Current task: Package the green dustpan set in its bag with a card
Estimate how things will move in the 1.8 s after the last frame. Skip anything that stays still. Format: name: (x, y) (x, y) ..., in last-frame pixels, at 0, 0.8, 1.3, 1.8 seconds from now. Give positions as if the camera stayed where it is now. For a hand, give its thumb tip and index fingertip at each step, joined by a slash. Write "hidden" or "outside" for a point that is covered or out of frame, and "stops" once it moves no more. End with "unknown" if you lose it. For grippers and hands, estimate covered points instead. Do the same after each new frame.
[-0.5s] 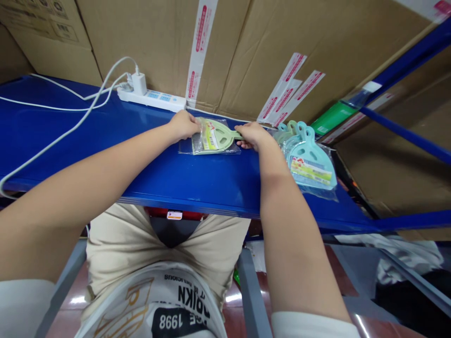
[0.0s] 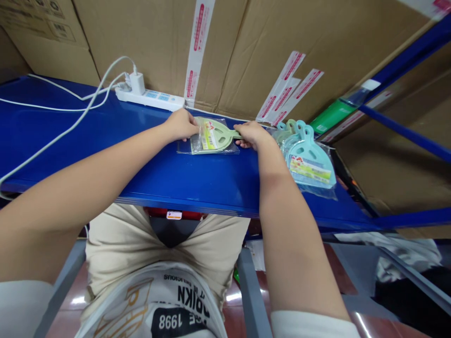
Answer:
green dustpan set in clear bag: (214, 137) (212, 135) (220, 137) (249, 145)
left hand: (197, 132)/(197, 135) (182, 141)/(179, 136) (182, 131)/(178, 129) (192, 134)/(190, 133)
right hand: (233, 128)/(232, 130) (242, 133)/(244, 128) (249, 130)/(245, 122) (258, 125)/(251, 126)

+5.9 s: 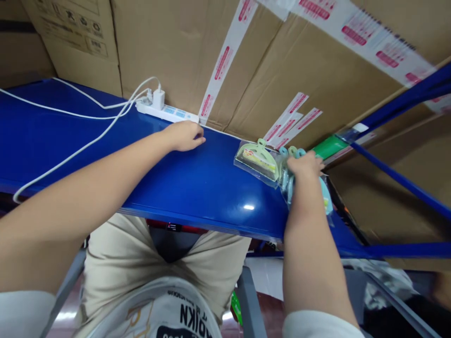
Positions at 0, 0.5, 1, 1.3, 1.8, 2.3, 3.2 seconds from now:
light blue dustpan set in clear bag: hidden hidden (271, 180) (230, 161) (207, 152) (211, 152) (230, 143)
yellow and white label card: hidden hidden (260, 187) (214, 164) (184, 154) (187, 154) (165, 148)
left hand: (204, 138)/(201, 139) (202, 142)/(203, 143) (202, 142)/(202, 142) (202, 141)/(201, 141) (191, 141)/(194, 136) (195, 142)/(193, 135) (197, 127)/(193, 118)

